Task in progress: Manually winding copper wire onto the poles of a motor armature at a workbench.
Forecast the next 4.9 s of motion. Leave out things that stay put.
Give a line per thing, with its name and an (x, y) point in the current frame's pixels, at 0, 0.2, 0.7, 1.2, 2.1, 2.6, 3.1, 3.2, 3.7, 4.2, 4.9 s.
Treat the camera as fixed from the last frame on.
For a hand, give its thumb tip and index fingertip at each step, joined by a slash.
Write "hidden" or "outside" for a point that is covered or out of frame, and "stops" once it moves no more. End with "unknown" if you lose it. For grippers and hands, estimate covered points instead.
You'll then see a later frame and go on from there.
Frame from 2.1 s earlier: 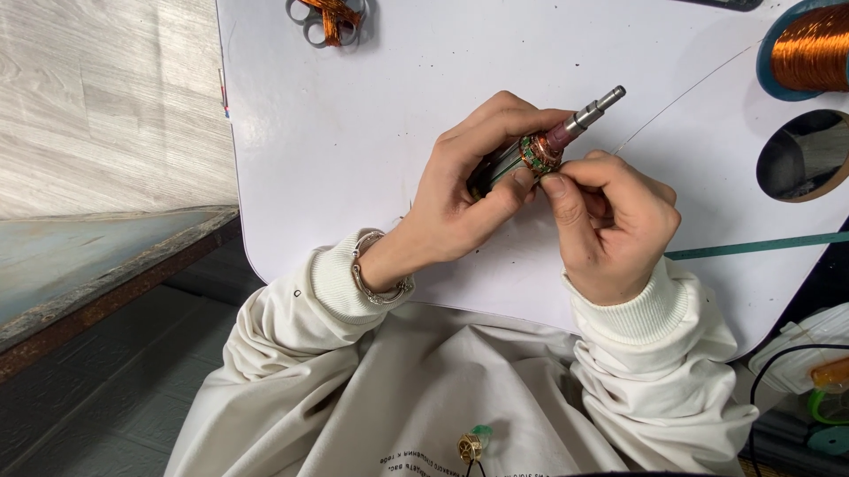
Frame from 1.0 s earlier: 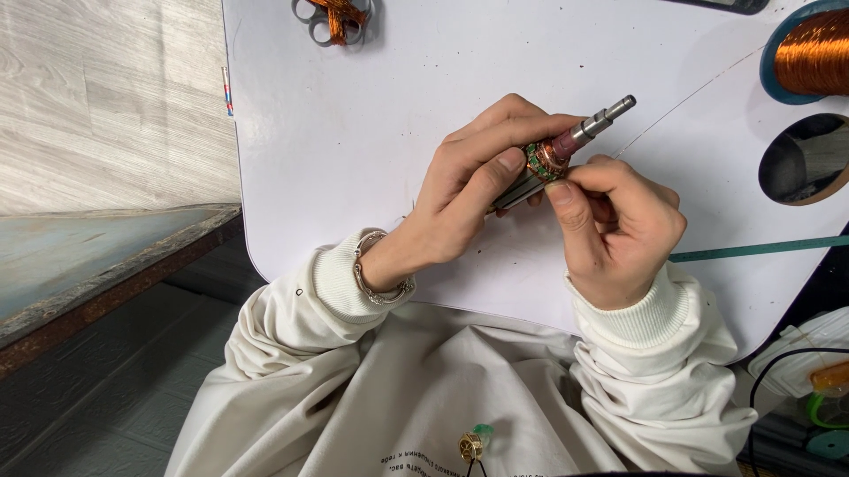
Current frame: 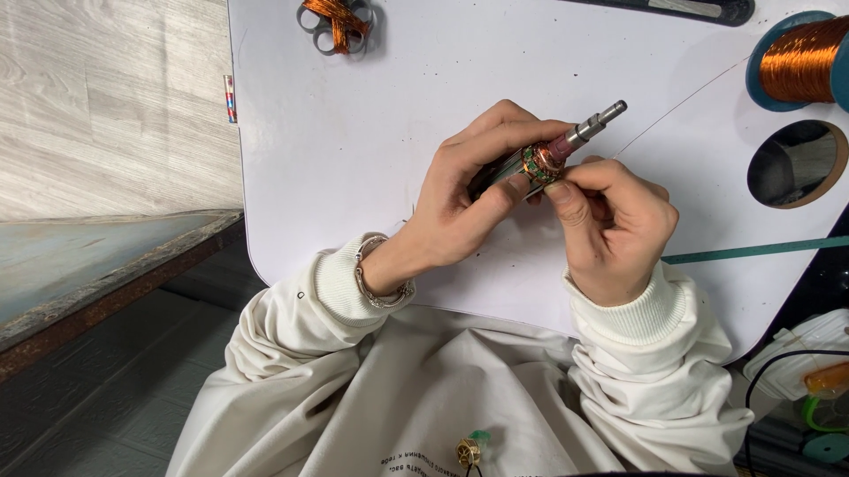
thin copper wire strand: (626, 147) (626, 147) (626, 148) (627, 149) (630, 151) (629, 150) (636, 154) (638, 155) (639, 169) stops
left hand: (524, 174)/(566, 131) (526, 172)/(565, 132) (529, 176)/(568, 135) (538, 178)/(571, 134) (530, 182)/(560, 142) (535, 185)/(565, 142) (539, 170)/(575, 123) (538, 174)/(571, 135) (532, 171)/(557, 135) (528, 179)/(555, 152) (535, 187)/(554, 156)

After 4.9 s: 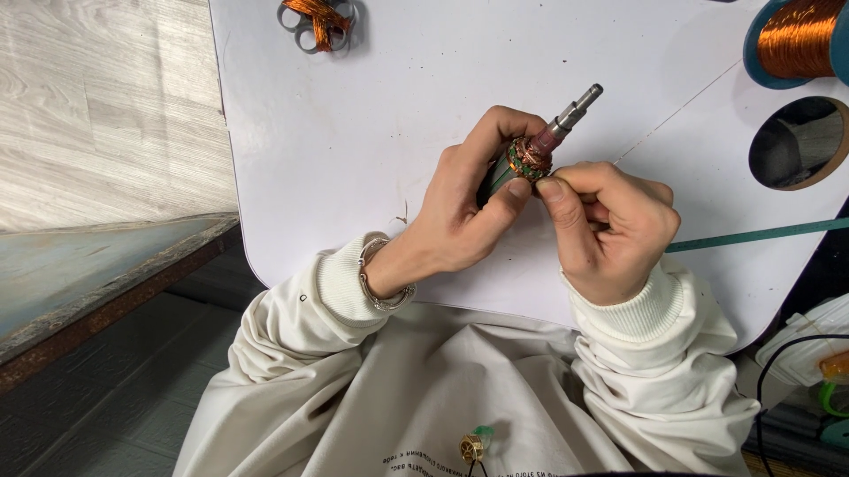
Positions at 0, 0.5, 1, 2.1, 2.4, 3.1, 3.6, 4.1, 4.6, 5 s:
motor armature with steel shaft: (528, 158) (529, 155) (526, 136) (533, 151) (543, 147) (531, 154) (533, 153) (526, 157) stops
thin copper wire strand: (626, 154) (625, 151) (632, 142) (646, 150) (647, 144) (635, 151) stops
left hand: (522, 178)/(541, 145) (518, 179)/(543, 142) (531, 152)/(542, 127) (521, 162)/(563, 141) (523, 157)/(566, 115) (519, 170)/(554, 134) (518, 167)/(559, 137) (516, 168)/(551, 145) (517, 174)/(551, 145) (513, 181)/(551, 147)
right hand: (554, 173)/(554, 197) (551, 172)/(553, 193) (559, 164)/(562, 188) (574, 164)/(573, 182) (577, 159)/(576, 179) (567, 166)/(568, 183) (567, 166)/(568, 182) (561, 168)/(563, 185) stops

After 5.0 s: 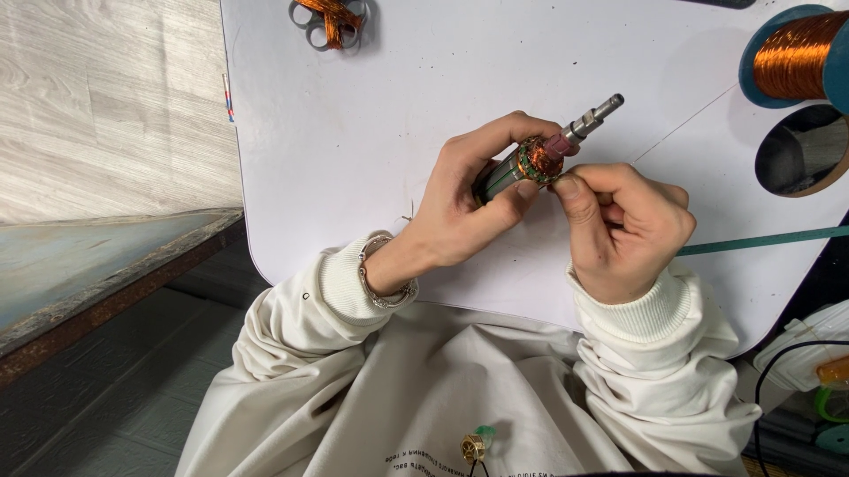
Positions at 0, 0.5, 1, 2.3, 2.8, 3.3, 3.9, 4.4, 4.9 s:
motor armature with steel shaft: (537, 159) (538, 158) (554, 148) (549, 162) (549, 166) (556, 163) (568, 159) (555, 166) (554, 166)
left hand: (523, 183)/(562, 150) (529, 179)/(565, 147) (531, 160)/(581, 114) (542, 177)/(567, 148) (537, 186)/(570, 154) (550, 188)/(578, 152) (548, 172)/(591, 127) (543, 183)/(574, 147) (541, 185)/(575, 147)
right hand: (568, 172)/(569, 188) (569, 172)/(569, 188) (571, 170)/(570, 188) (580, 191)/(583, 207) (577, 192)/(580, 210) (582, 190)/(584, 207) (583, 183)/(587, 202) (574, 191)/(579, 208) (573, 189)/(578, 207)

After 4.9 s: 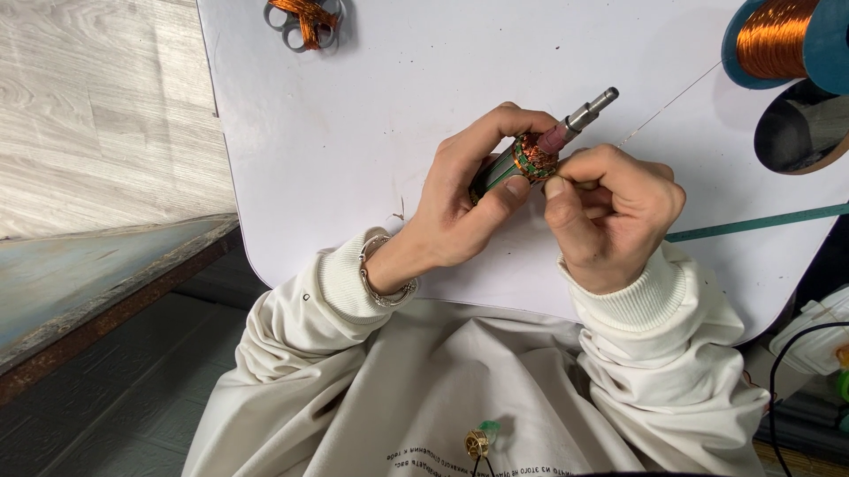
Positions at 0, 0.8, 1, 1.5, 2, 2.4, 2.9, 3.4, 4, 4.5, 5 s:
motor armature with steel shaft: (533, 156) (540, 144) (537, 146) (530, 153) (527, 150) (526, 147) (535, 143) (528, 147) (530, 144) (530, 140) (517, 146)
blue spool of copper wire: (784, 37) (784, 37) (784, 37) (784, 37) (789, 40) (781, 41) (781, 41) (781, 41) (777, 43) (780, 45) (763, 49)
left hand: (520, 177)/(554, 135) (525, 160)/(556, 116) (520, 161)/(557, 115) (522, 171)/(547, 133) (515, 152)/(546, 139) (533, 171)/(539, 133) (521, 160)/(553, 111) (524, 167)/(544, 127) (519, 170)/(548, 126) (514, 153)/(548, 109) (510, 172)/(540, 126)
right hand: (557, 179)/(565, 196) (559, 166)/(565, 188) (556, 167)/(563, 187) (550, 174)/(559, 192) (548, 172)/(560, 196) (551, 171)/(561, 190) (552, 164)/(562, 185) (547, 167)/(555, 187) (547, 166)/(556, 186) stops

